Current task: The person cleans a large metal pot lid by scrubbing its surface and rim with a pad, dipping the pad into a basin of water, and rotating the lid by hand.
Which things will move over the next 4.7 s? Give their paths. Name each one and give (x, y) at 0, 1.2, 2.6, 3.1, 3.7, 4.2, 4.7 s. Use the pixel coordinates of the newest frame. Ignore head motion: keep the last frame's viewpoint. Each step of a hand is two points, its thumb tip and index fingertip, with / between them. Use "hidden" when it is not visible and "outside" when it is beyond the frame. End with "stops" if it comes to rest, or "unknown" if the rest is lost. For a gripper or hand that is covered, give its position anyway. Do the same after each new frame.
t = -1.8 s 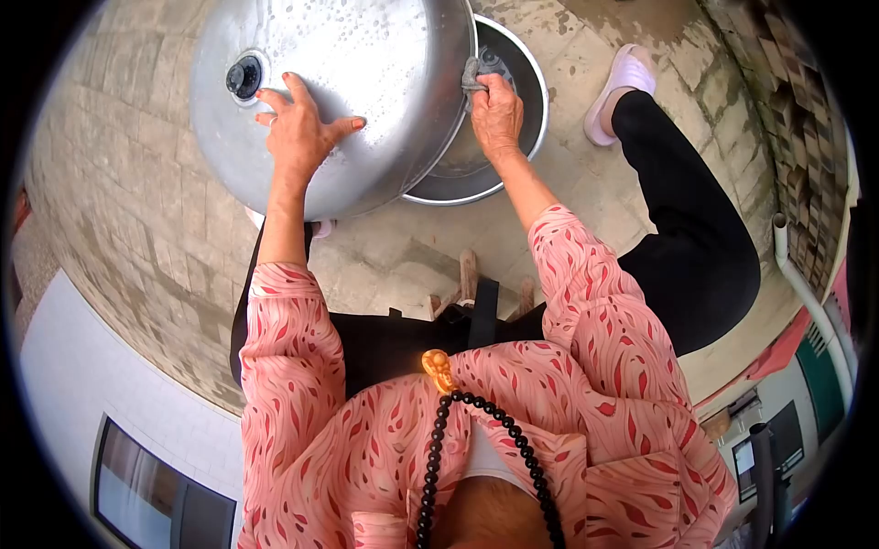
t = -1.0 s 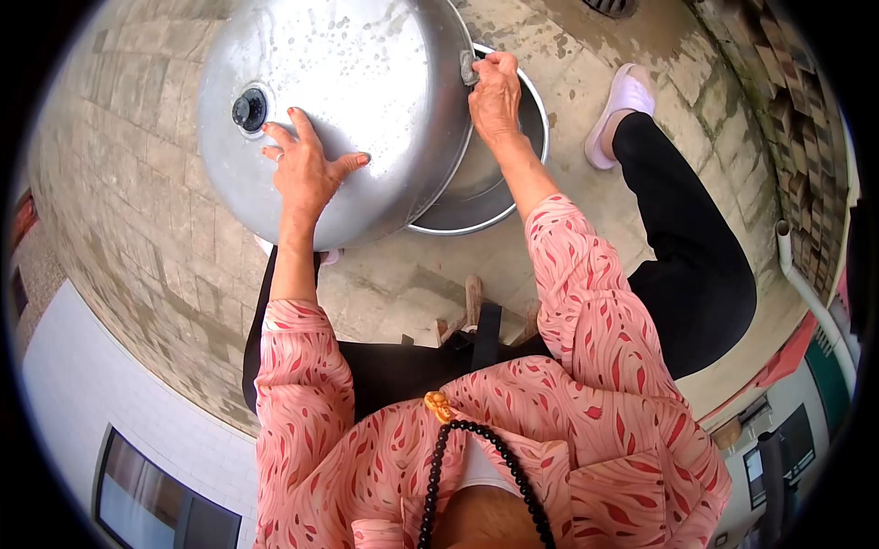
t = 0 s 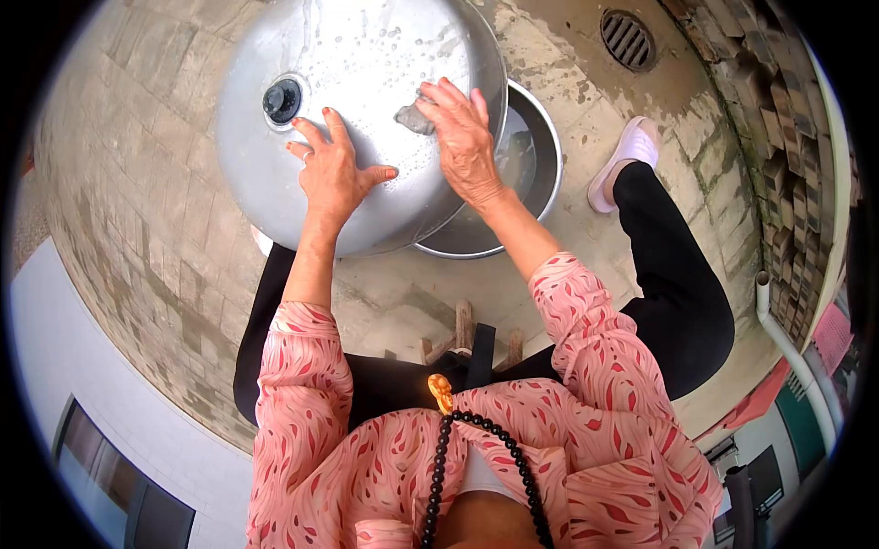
large domed metal pot lid: (360, 117) (369, 117) (313, 133) (312, 129) (317, 124) (322, 123) (338, 121)
gray scouring pad: (416, 117) (437, 126) (312, 84) (296, 62) (392, 15) (399, 17) (428, 60)
left hand: (387, 176)/(323, 110) (385, 175)/(324, 110) (388, 176)/(317, 129) stops
right hand: (447, 114)/(428, 98) (447, 150)/(445, 120) (337, 78)/(307, 75) (317, 66)/(297, 56) (408, 32)/(387, 14) (419, 30)/(401, 9) (450, 69)/(432, 51)

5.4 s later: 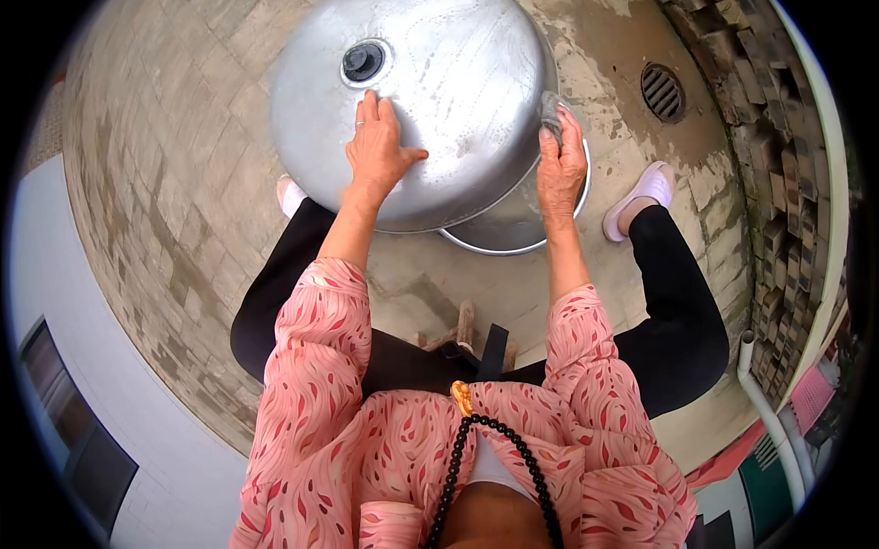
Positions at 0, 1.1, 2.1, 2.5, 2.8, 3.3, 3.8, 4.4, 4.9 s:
large domed metal pot lid: (412, 99) (390, 97) (415, 92) (414, 94) (408, 95) (416, 95) (429, 96) (441, 99) (440, 102)
gray scouring pad: (551, 114) (388, 86) (510, 28) (427, 102) (385, 106) (447, 123) (516, 127) (552, 70) (546, 102)
right hand: (548, 128)/(556, 111) (406, 90)/(388, 72) (515, 42)/(512, 21) (450, 97)/(434, 75) (406, 122)/(386, 99) (470, 130)/(450, 105) (521, 139)/(523, 118) (552, 88)/(558, 74) (539, 119)/(552, 101)

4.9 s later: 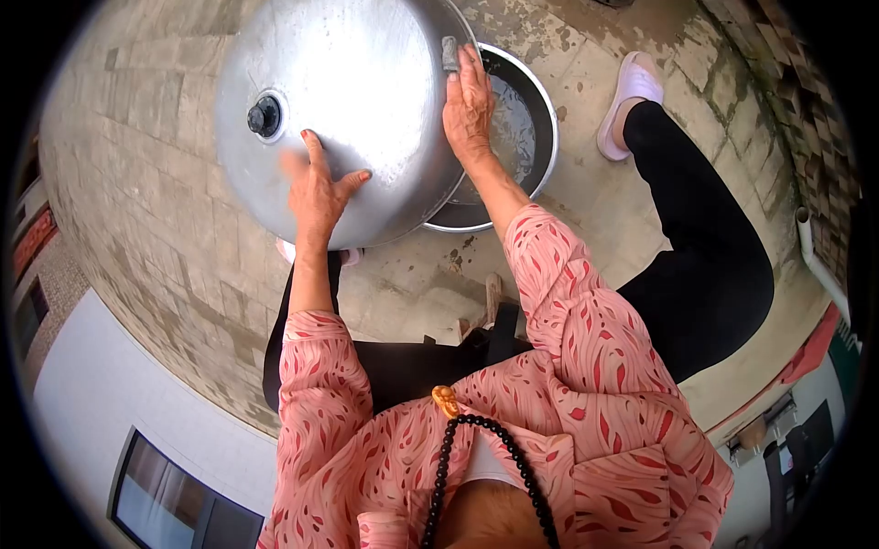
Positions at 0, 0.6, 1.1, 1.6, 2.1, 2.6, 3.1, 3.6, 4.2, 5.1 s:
large domed metal pot lid: (347, 115) (338, 121) (346, 106) (358, 82) (364, 71) (336, 94) (333, 96) (338, 96) (337, 95) (334, 115)
gray scouring pad: (450, 55) (475, 52) (494, 76) (484, 138) (514, 103) (459, 147) (453, 54) (468, 49) (465, 68) (463, 89)
left hand: (367, 176)/(301, 132) (342, 182)/(288, 175) (302, 216)/(317, 228) (339, 127)/(278, 84) (362, 155)/(318, 92) (344, 171)/(303, 102) (349, 169)/(304, 100) (348, 166)/(308, 98) stops
right hand: (452, 77)/(457, 50) (473, 62)/(482, 49) (491, 76)/(483, 77) (470, 142)/(485, 136) (512, 96)/(504, 90) (448, 150)/(452, 138) (454, 59)/(463, 52) (463, 61)/(472, 53) (470, 74)/(470, 62) (465, 91)/(469, 84)

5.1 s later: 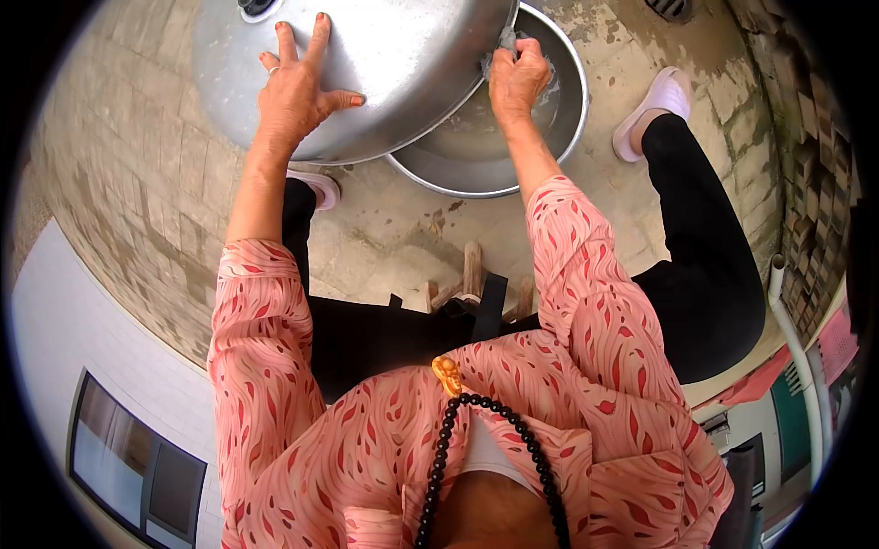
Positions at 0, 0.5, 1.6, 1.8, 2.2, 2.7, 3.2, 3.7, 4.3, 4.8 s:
large domed metal pot lid: (353, 41) (354, 43) (345, 77) (345, 82) (350, 31) (358, 7) (341, 5) (306, 12) (285, 26) (285, 28)
gray scouring pad: (503, 49) (469, 70) (414, 129) (436, 103) (470, 67) outside outside outside outside (276, 1)
left hand: (356, 97)/(325, 15) (354, 101)/(329, 18) (352, 106)/(318, 24) (359, 99)/(323, 18) (362, 92)/(334, 11) (359, 99)/(328, 13) (357, 100)/(327, 10) (358, 101)/(310, 29) stops
right hand: (505, 52)/(511, 46) (470, 69)/(479, 69) (409, 122)/(423, 126) (430, 90)/(444, 94) (463, 61)/(477, 64) outside (401, 4)/outside outside (293, 5)/outside outside

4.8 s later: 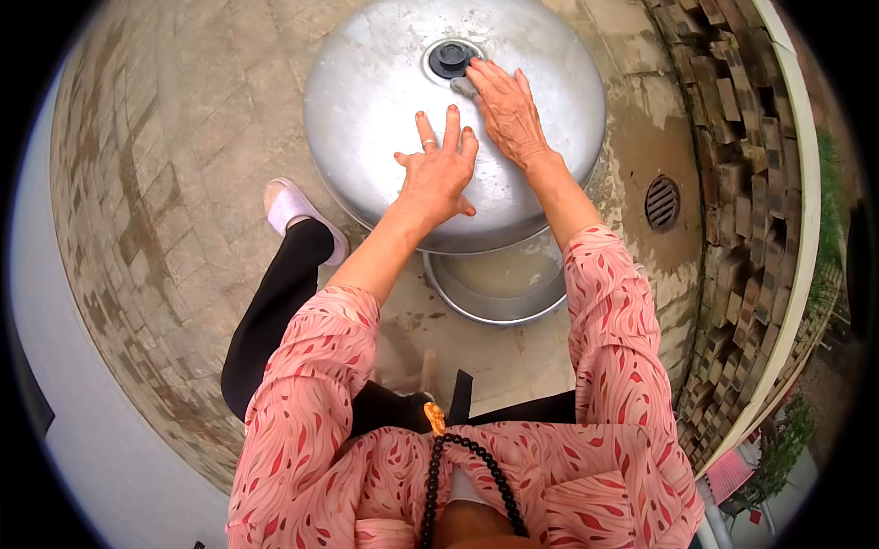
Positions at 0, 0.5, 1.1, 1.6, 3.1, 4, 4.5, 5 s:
large domed metal pot lid: (455, 115) (454, 111) (450, 114) (452, 117) (476, 132) (505, 145) stops
gray scouring pad: (464, 86) (469, 88) (464, 91) (472, 124) (549, 164) (597, 160) (519, 225) (566, 207)
right hand: (479, 98)/(470, 72) (485, 89)/(487, 73) (480, 88)/(476, 86) (485, 129)/(480, 123) (560, 171)/(563, 163) (592, 168)/(600, 158) (506, 233)/(543, 218) (564, 204)/(571, 202)

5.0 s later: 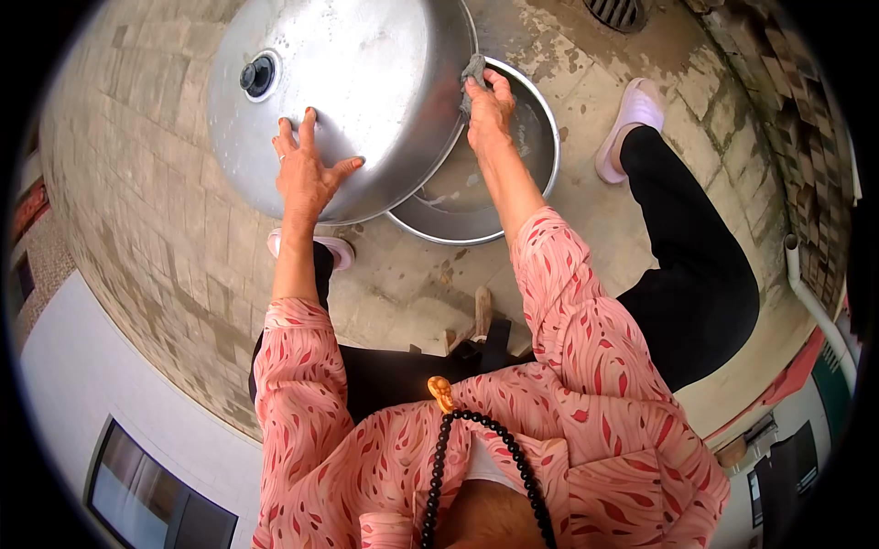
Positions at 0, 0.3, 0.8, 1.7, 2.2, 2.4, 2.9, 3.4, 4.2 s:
large domed metal pot lid: (342, 89) (340, 106) (349, 117) (355, 111) (352, 113) (351, 114) (351, 119) (351, 122) (341, 124)
gray scouring pad: (472, 78) (459, 126) (456, 181) (476, 113) (474, 127) (473, 65) (473, 65) (450, 191) (489, 153)
left hand: (359, 165)/(308, 111) (346, 198)/(301, 132) (333, 208)/(305, 131) (385, 203)/(330, 125) unknown
right hand: (464, 78)/(476, 69) (449, 132)/(464, 121) (449, 182)/(461, 174) (475, 122)/(477, 115) (479, 124)/(480, 121) (479, 74)/(479, 72) (480, 68)/(482, 63) (458, 189)/(459, 185) (496, 138)/(494, 135)

